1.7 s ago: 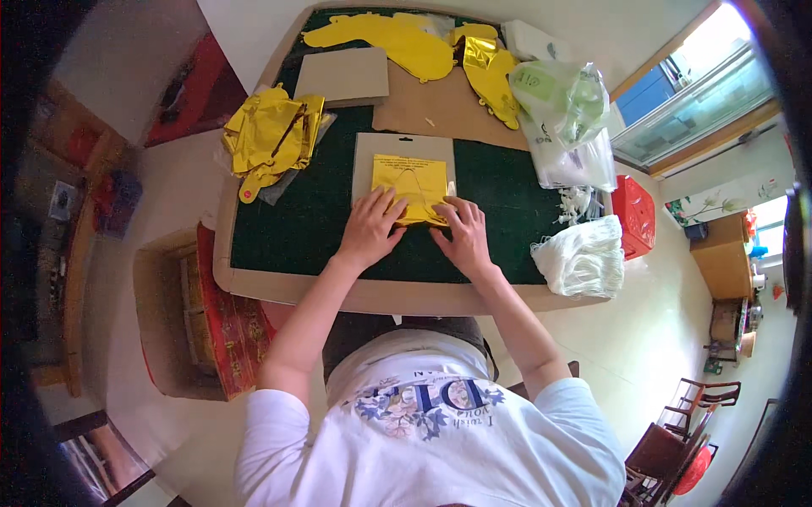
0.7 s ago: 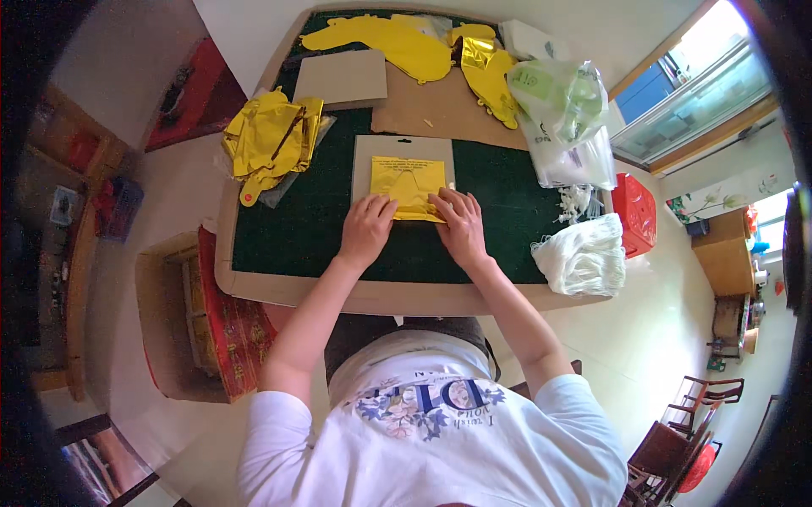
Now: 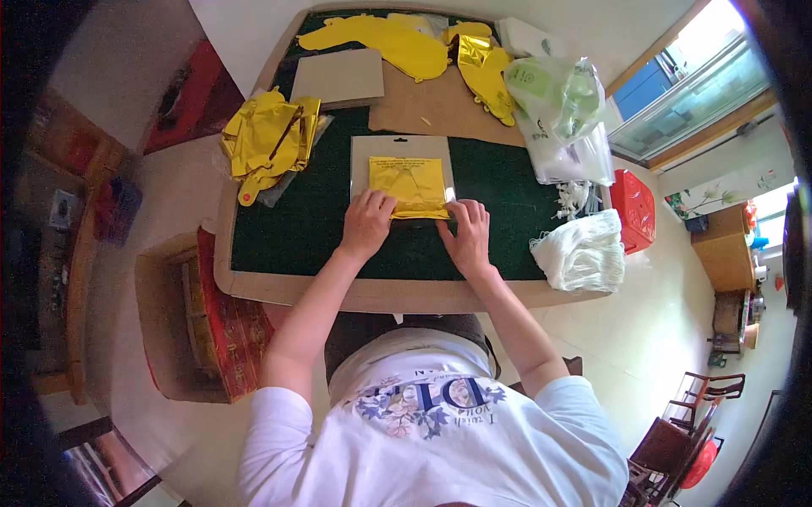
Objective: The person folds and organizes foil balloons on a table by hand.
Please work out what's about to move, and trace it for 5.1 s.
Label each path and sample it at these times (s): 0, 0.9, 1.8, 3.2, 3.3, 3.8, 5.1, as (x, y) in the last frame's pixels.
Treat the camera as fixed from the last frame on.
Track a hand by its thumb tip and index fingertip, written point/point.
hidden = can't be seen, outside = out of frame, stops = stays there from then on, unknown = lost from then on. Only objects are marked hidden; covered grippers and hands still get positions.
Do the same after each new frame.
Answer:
left hand: (388, 215)/(392, 202) (386, 225)/(386, 211) (368, 218)/(358, 189) (450, 243)/(452, 237) (459, 241)/(460, 234) (460, 237)/(462, 234) (462, 234)/(461, 232)
right hand: (445, 222)/(448, 210) (434, 221)/(430, 210) (443, 219)/(453, 197) (464, 229)/(467, 232) (465, 226)/(464, 230) (466, 227)/(469, 212) (466, 233)/(469, 204)

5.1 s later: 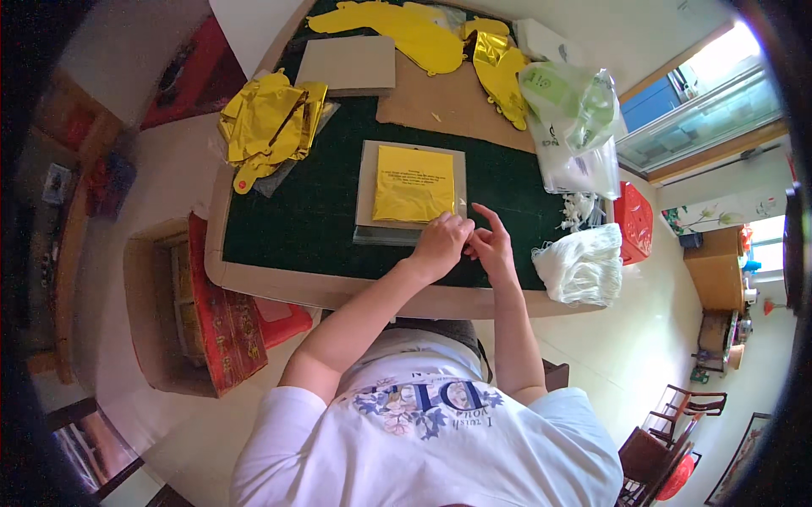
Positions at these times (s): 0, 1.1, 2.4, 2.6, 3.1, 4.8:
left hand: (465, 237)/(463, 235) (466, 239)/(463, 239) (353, 234)/(351, 228) (332, 225)/(328, 224) (203, 166)/(204, 168) (204, 162)/(202, 158)

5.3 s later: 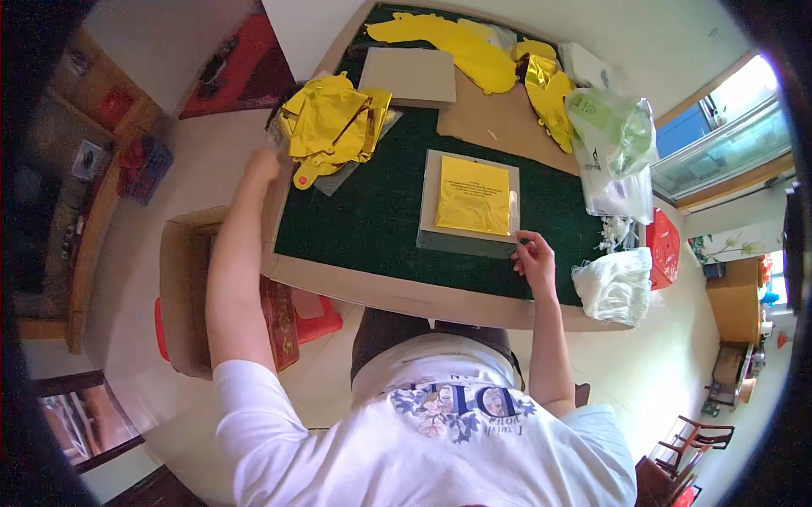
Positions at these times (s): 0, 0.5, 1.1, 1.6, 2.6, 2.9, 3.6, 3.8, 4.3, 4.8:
clear packet with folded gold balloon and card: (472, 199) (465, 197) (480, 205) (481, 216) (478, 213) stops
left hand: (270, 157)/(265, 149) (213, 181)/(209, 171) (445, 254)/(455, 243) (454, 261)/(457, 254) (454, 250)/(452, 247) (454, 248)/(453, 244) (455, 236)/(457, 230) (454, 236)/(456, 228) (448, 232)/(449, 226) (421, 221)/(420, 211)
right hand: (518, 246)/(516, 235) (513, 240)/(510, 230) (526, 250)/(523, 240) (510, 273)/(507, 256) (508, 255)/(509, 249) (506, 252)/(508, 247) (513, 242)/(523, 227) (519, 239)/(528, 225) stops

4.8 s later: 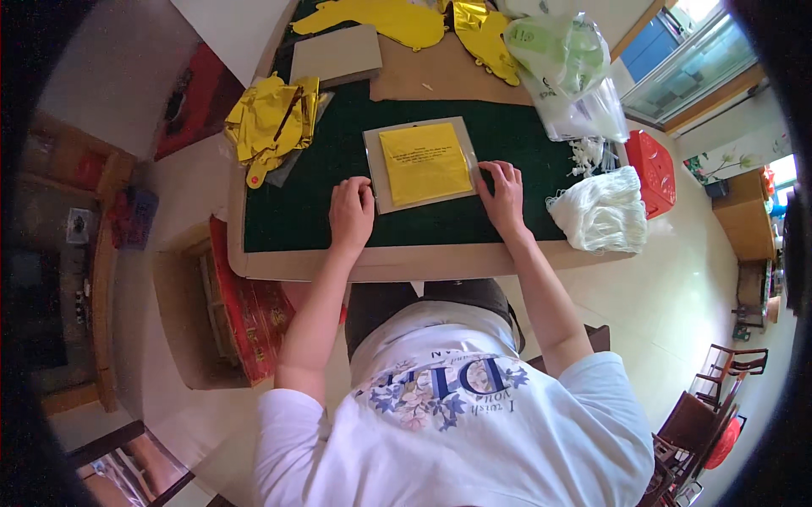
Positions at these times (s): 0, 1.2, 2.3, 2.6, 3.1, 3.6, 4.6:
clear packet with folded gold balloon and card: (422, 164) (181, 334) hidden hidden hidden hidden hidden
gold foil letter A balloon: (273, 122) (273, 122) (279, 120) (286, 128) (352, 159) (368, 160) (399, 177)
crumpled gold foil letter balloon: hidden hidden hidden (286, 123) (363, 154) (414, 159) (421, 184)
left hand: (368, 190)/(364, 180) (156, 359)/(155, 359) (262, 141)/(254, 133) (262, 121)/(263, 125) (373, 173)/(361, 158) (398, 169)/(389, 149) (353, 188)/(355, 178)
right hand: (481, 179)/(483, 164) (492, 180)/(483, 164) (494, 183)/(486, 171) (497, 182)/(490, 170) (491, 190)/(491, 180) (462, 161)/(458, 151) (514, 187)/(510, 177)

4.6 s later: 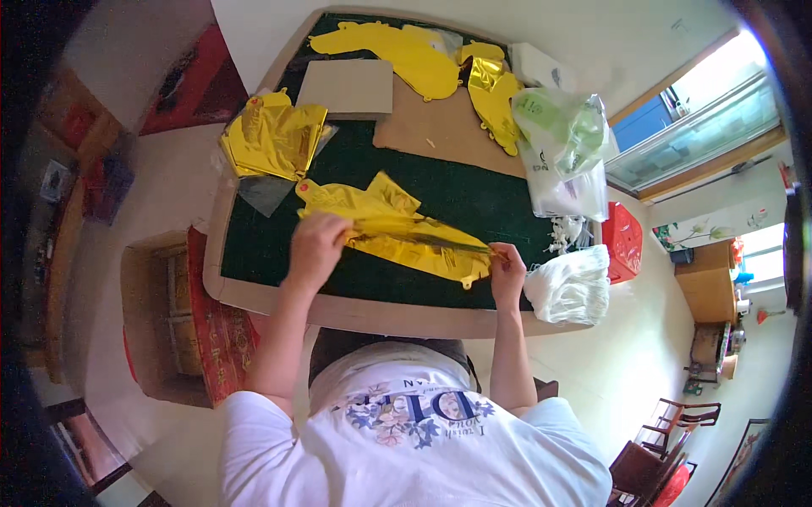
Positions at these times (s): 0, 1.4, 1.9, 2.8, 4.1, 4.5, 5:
gold foil letter A balloon: (387, 228) (354, 240) (408, 249) (441, 266) (398, 182) stops
crumpled gold foil letter balloon: (409, 241) (368, 255) (343, 260) (170, 282) (261, 270) (344, 216) (353, 193)
left hand: (343, 235)/(347, 225) (367, 294)/(363, 275) (298, 277)/(293, 265) (104, 307)/(92, 309) (196, 220)/(202, 193) (321, 178)/(288, 153) (327, 204)/(288, 178)
right hand: (493, 254)/(491, 245) (417, 299)/(437, 299) (497, 241)/(490, 256) (529, 232)/(522, 240) (396, 205)/(382, 154) (410, 251)/(407, 186) (421, 194)/(452, 176)

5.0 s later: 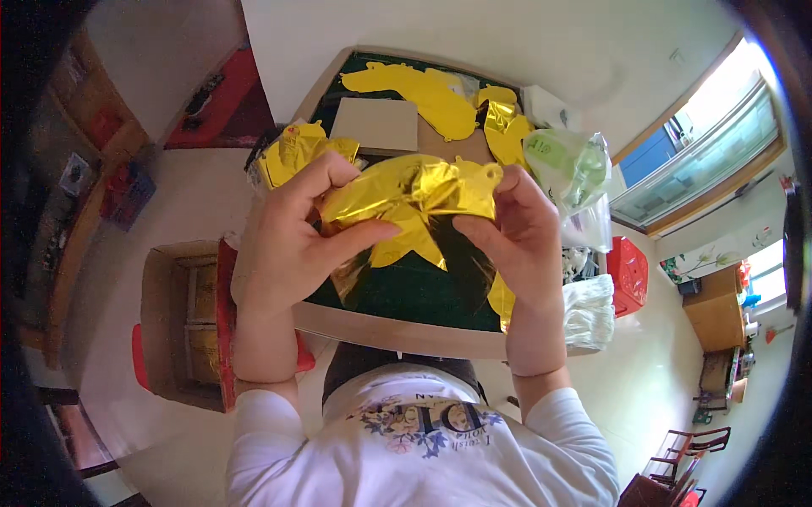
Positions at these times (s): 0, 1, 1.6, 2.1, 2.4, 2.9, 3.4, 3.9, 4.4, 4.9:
gold foil letter A balloon: (412, 243) (412, 243) (412, 243) (412, 243) (412, 243) (412, 243) (412, 243) (467, 212) (482, 200) (470, 200)
crumpled gold foil letter balloon: (412, 203) (411, 220) (457, 222) (422, 273) (401, 280) (393, 285) (293, 175) (307, 168) stops
left hand: (384, 214)/(356, 191) (413, 206)/(391, 147) (403, 289)/(408, 260) (377, 271)/(380, 265) (331, 244)/(353, 237) (382, 282)/(383, 265) (275, 166)/(267, 157) (391, 260)/(393, 233) (359, 254)/(347, 236) (349, 265)/(341, 253)
right hand: (454, 212)/(477, 199) (400, 246)/(416, 164) (484, 188)/(486, 150) (441, 280)/(430, 275) (456, 278)/(440, 279) (437, 285)/(430, 273) (457, 283)/(452, 273) (495, 269)/(496, 252) (510, 202)/(509, 198) (513, 187)/(513, 189)

